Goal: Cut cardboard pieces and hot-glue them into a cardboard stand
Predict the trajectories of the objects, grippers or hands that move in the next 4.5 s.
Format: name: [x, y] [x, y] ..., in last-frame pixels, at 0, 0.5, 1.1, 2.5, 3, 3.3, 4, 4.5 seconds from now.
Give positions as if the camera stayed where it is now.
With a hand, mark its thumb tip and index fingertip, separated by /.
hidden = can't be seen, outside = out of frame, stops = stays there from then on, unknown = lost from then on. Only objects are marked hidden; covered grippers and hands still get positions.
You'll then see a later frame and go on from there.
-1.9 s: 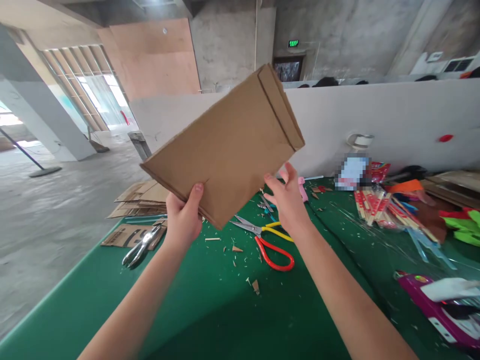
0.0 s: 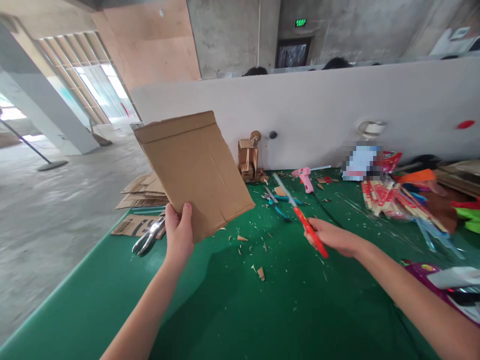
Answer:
brown cardboard sheet: [197, 176] [226, 184] [232, 190] [236, 105] [231, 131] [224, 119] [225, 123] [229, 134]
scissors with red and yellow handles: [300, 214] [285, 264] [285, 268] [265, 206] [265, 202] [267, 205] [267, 208] [265, 209]
left hand: [190, 203]/[186, 206] [214, 214]/[210, 217] [218, 219]/[215, 218] [227, 160]/[225, 156] [224, 160]/[223, 160] [221, 159]/[220, 158] [219, 161]/[217, 160] [224, 164]/[221, 163]
right hand: [303, 239]/[306, 235] [289, 270]/[285, 291] [290, 276]/[283, 300] [258, 216]/[252, 215] [264, 212]/[252, 217] [265, 212]/[253, 220] [265, 215]/[253, 225] [261, 214]/[252, 222]

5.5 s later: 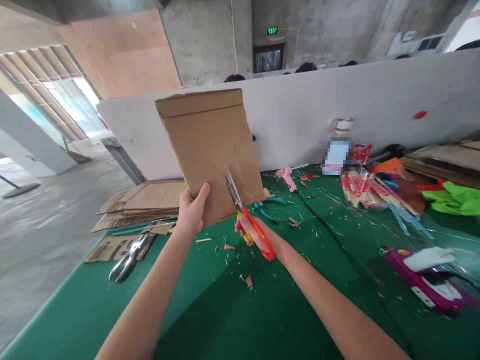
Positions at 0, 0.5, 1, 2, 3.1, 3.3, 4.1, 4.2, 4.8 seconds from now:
brown cardboard sheet: [213, 156] [222, 154] [213, 160] [215, 160] [214, 160] [211, 159] [209, 167] [206, 166] [214, 170]
scissors with red and yellow handles: [245, 214] [249, 212] [243, 220] [243, 222] [243, 221] [241, 223] [238, 221] [238, 221] [242, 222]
left hand: [209, 183]/[209, 182] [217, 188]/[218, 185] [194, 175]/[197, 176] [193, 177]/[199, 178] [196, 178]/[196, 177] [188, 175]/[187, 170] [193, 180]/[192, 178] [190, 180]/[192, 178] [195, 184]/[197, 184]
right hand: [240, 216]/[238, 230] [242, 214]/[244, 229] [233, 225]/[243, 239] [235, 225]/[241, 237] [234, 228]/[247, 243] [230, 233]/[243, 246] [230, 229]/[236, 236] [231, 228]/[238, 236] [234, 225]/[243, 240]

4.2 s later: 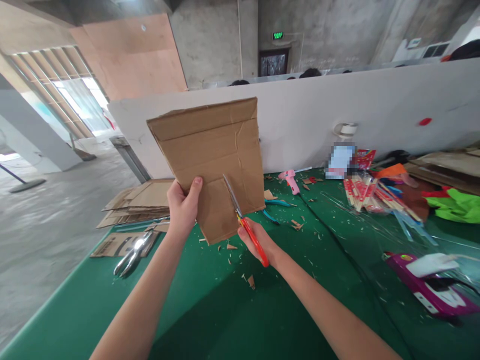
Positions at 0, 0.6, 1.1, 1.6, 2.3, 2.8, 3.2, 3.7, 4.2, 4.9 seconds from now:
brown cardboard sheet: [215, 166] [221, 170] [221, 171] [223, 171] [228, 175] [224, 172] [222, 173] [223, 182] [235, 191] [236, 188]
scissors with red and yellow handles: [242, 220] [247, 221] [248, 221] [249, 221] [245, 227] [245, 223] [245, 221] [243, 220] [251, 215] [254, 215]
left hand: [199, 179]/[200, 177] [203, 183]/[205, 183] [202, 182]/[203, 182] [203, 182]/[203, 184] [208, 183]/[206, 181] [207, 182]/[205, 182] [204, 181]/[203, 181] [208, 184]/[206, 181] [219, 190]/[218, 190] [218, 192]/[219, 194]
right hand: [236, 226]/[242, 235] [239, 224]/[247, 239] [240, 223]/[248, 239] [241, 225]/[250, 240] [229, 236]/[240, 243] [233, 231]/[245, 243] [234, 229]/[245, 242] [237, 226]/[244, 237] [244, 218]/[251, 233] [246, 218]/[256, 235]

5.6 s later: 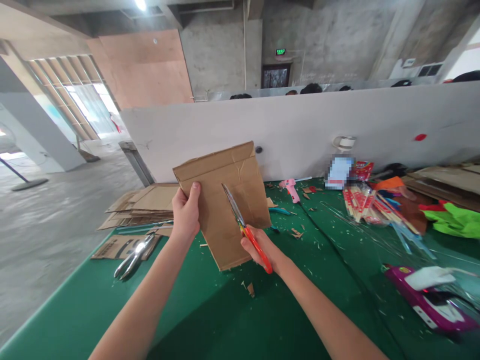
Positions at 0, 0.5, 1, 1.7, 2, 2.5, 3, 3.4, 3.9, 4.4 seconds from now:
brown cardboard sheet: [227, 202] [227, 204] [232, 204] [234, 206] [235, 210] [232, 210] [186, 197] [208, 254] [232, 220] [239, 201]
scissors with red and yellow handles: [245, 230] [246, 229] [248, 224] [251, 226] [247, 227] [248, 227] [252, 226] [275, 210] [299, 211] [292, 217]
left hand: [198, 183]/[198, 185] [201, 185]/[202, 186] [208, 187]/[209, 191] [207, 186]/[208, 192] [208, 185]/[209, 190] [208, 185]/[209, 187] [152, 172]/[155, 173] [210, 198]/[208, 198] [210, 200]/[187, 177] [209, 234]/[206, 229]
right hand: [239, 238]/[247, 245] [238, 236]/[241, 244] [241, 229]/[251, 243] [242, 229]/[252, 245] [239, 234]/[251, 246] [239, 231]/[251, 248] [245, 235]/[247, 241] [259, 212]/[255, 211] [277, 207]/[280, 203] unknown

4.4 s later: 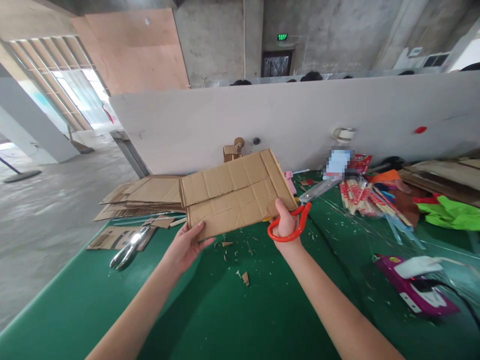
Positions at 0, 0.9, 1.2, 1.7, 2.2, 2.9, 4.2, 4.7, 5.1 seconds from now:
brown cardboard sheet: [234, 193] [205, 184] [199, 183] [201, 184] [202, 180] [213, 186] [215, 188] [216, 187] [210, 188]
scissors with red and yellow handles: [287, 209] [272, 219] [273, 220] [275, 220] [276, 221] [274, 222] hidden [278, 220] [272, 225]
left hand: [203, 226]/[200, 221] [187, 223]/[181, 219] [183, 223]/[176, 219] [182, 222]/[176, 217] [182, 223]/[176, 217] [186, 227]/[182, 220] [189, 228]/[186, 222] [191, 228]/[187, 221] [185, 227]/[180, 218]

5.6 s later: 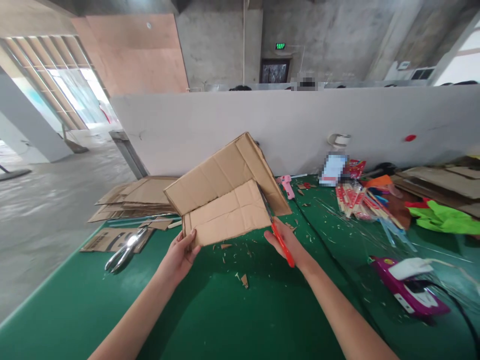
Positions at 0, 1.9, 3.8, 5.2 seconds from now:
brown cardboard sheet: [227, 192] [256, 185] hidden [223, 160]
scissors with red and yellow handles: [275, 228] [305, 214] [272, 226] [265, 238]
left hand: [195, 232]/[191, 229] [247, 244]/[248, 232] unknown
right hand: [262, 232]/[260, 224] [277, 217]/[278, 204] [255, 230]/[257, 234] [260, 254]/[264, 252]

